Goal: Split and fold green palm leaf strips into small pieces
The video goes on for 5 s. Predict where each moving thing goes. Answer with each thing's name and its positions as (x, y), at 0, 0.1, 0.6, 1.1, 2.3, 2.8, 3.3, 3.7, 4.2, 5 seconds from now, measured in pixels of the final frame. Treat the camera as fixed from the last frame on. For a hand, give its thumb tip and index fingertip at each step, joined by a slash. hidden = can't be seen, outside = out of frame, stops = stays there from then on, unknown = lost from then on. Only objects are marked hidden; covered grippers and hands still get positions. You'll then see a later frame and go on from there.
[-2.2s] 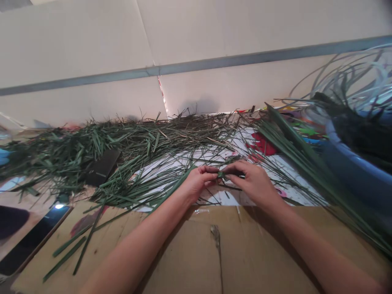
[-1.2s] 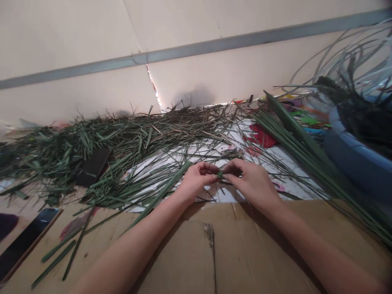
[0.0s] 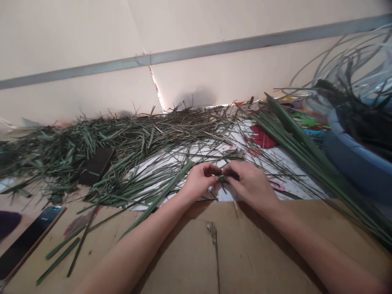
folded green palm leaf piece with thin stem: (222, 177) (222, 176) (221, 168) (225, 166) (225, 168) (225, 167) (226, 164) (217, 157) (218, 161) (207, 155)
left hand: (221, 180)/(222, 173) (220, 178)/(221, 172) (213, 165)/(215, 163) (221, 169)/(221, 159) (224, 171)/(220, 165) (223, 168)/(219, 162) (216, 163)/(214, 159) (200, 155)/(199, 150) (206, 158)/(201, 156) (191, 151)/(188, 148)
right hand: (229, 174)/(225, 177) (229, 172)/(224, 173) (235, 166)/(230, 167) (235, 164)/(233, 165) (232, 166)/(231, 169) (234, 165)/(233, 168) (242, 158)/(238, 157) (238, 162)/(235, 160) (237, 165)/(234, 168) (238, 165)/(235, 166)

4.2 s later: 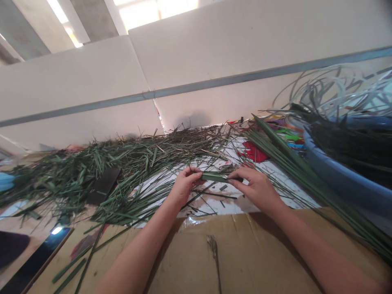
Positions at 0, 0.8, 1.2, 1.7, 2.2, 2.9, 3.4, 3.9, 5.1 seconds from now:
folded green palm leaf piece with thin stem: (214, 176) (205, 171) (204, 160) (205, 159) (208, 155) (191, 169) (190, 170) (198, 162) (192, 167)
left hand: (203, 174)/(199, 173) (190, 168)/(188, 165) (177, 159)/(185, 163) (176, 160)/(188, 166) (183, 165)/(191, 170) (193, 168)/(198, 171) (189, 170)/(193, 171) (193, 169)/(196, 172) (197, 172)/(203, 165)
right hand: (230, 179)/(229, 182) (232, 179)/(230, 181) (233, 174)/(233, 175) (236, 174)/(234, 173) (239, 171)/(238, 169) (223, 189)/(218, 185) (218, 193)/(216, 191) (221, 187)/(220, 186) (217, 195)/(216, 195)

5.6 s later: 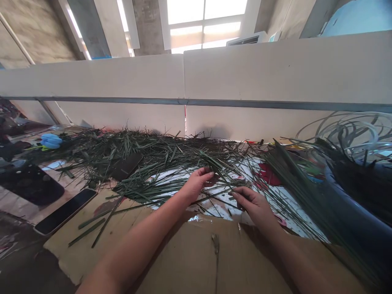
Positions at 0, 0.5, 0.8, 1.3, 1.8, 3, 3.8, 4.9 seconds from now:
folded green palm leaf piece with thin stem: (214, 169) (214, 170) (211, 172) (228, 184) (234, 186) (230, 185) (230, 187) (238, 195)
left hand: (216, 174)/(214, 173) (215, 174)/(213, 173) (219, 179)/(223, 177) (235, 196)/(238, 184) (232, 188)/(234, 185) (230, 186)/(230, 180) (234, 193)/(225, 174) (233, 196)/(231, 197)
right hand: (233, 193)/(231, 195) (233, 194)/(232, 195) (232, 193)/(229, 202) (233, 190)/(230, 188) (237, 191)/(235, 192) (242, 187)/(240, 184) (236, 196)/(235, 197) (244, 198)/(243, 194)

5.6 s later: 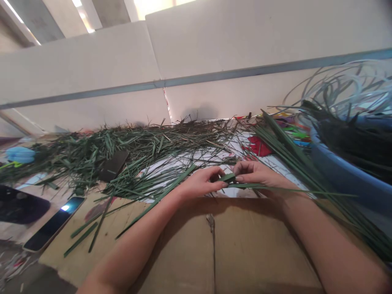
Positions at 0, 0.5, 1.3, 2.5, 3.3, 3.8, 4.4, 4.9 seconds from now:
folded green palm leaf piece with thin stem: (228, 178) (228, 180) (219, 168) (216, 161) (221, 160) (226, 166) (225, 166) (218, 160)
left hand: (227, 184)/(225, 183) (224, 187)/(225, 184) (214, 175)/(216, 168) (216, 174)/(220, 167) (217, 171)/(221, 166) (224, 175)/(229, 172) (226, 177)/(225, 172) (221, 171)/(220, 167)
right hand: (235, 180)/(236, 177) (236, 184)/(240, 179) (231, 186)/(224, 179) (225, 174)/(225, 175) (231, 163)/(229, 151) (233, 162)/(233, 158) (236, 159)/(235, 159) (238, 162)/(238, 163)

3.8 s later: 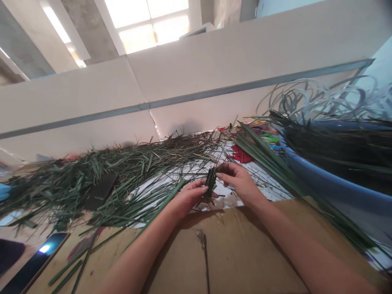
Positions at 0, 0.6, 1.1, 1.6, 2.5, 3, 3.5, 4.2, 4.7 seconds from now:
folded green palm leaf piece with thin stem: (211, 180) (210, 179) (203, 174) (203, 174) (208, 179) (204, 174) (207, 177) (205, 175) (206, 172)
left hand: (209, 189)/(214, 184) (211, 190)/(212, 185) (207, 185)/(206, 181) (207, 186)/(204, 181) (210, 190)/(210, 185) (207, 185)/(205, 182) stops
right hand: (216, 175)/(216, 171) (217, 172)/(218, 171) (220, 175)/(220, 175) (219, 175)/(219, 172) (212, 178)/(215, 178) (213, 180)/(215, 180) (212, 178)/(213, 178) (213, 181)/(214, 178) (221, 167)/(222, 168)

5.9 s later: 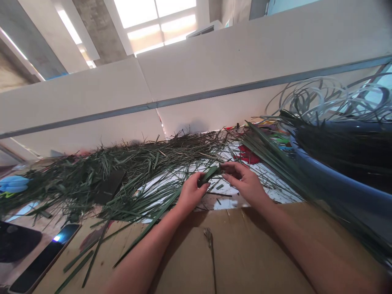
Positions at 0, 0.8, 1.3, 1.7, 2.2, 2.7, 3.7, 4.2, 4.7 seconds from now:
folded green palm leaf piece with thin stem: (209, 174) (208, 171) (207, 171) (199, 159) (194, 165) (175, 173) (184, 172) (187, 174) (187, 174)
left hand: (209, 184)/(208, 178) (209, 181)/(207, 177) (195, 174)/(200, 168) (181, 167)/(180, 149) (181, 175)/(187, 172) (170, 174)/(178, 176) (179, 179)/(179, 179) (117, 188)/(115, 182) (119, 187)/(111, 181)
right hand: (223, 175)/(222, 168) (218, 183)/(219, 185) (234, 170)/(230, 169) (226, 177)/(225, 180) (221, 184)/(221, 182) (203, 199)/(203, 197) (204, 195)/(206, 194) stops

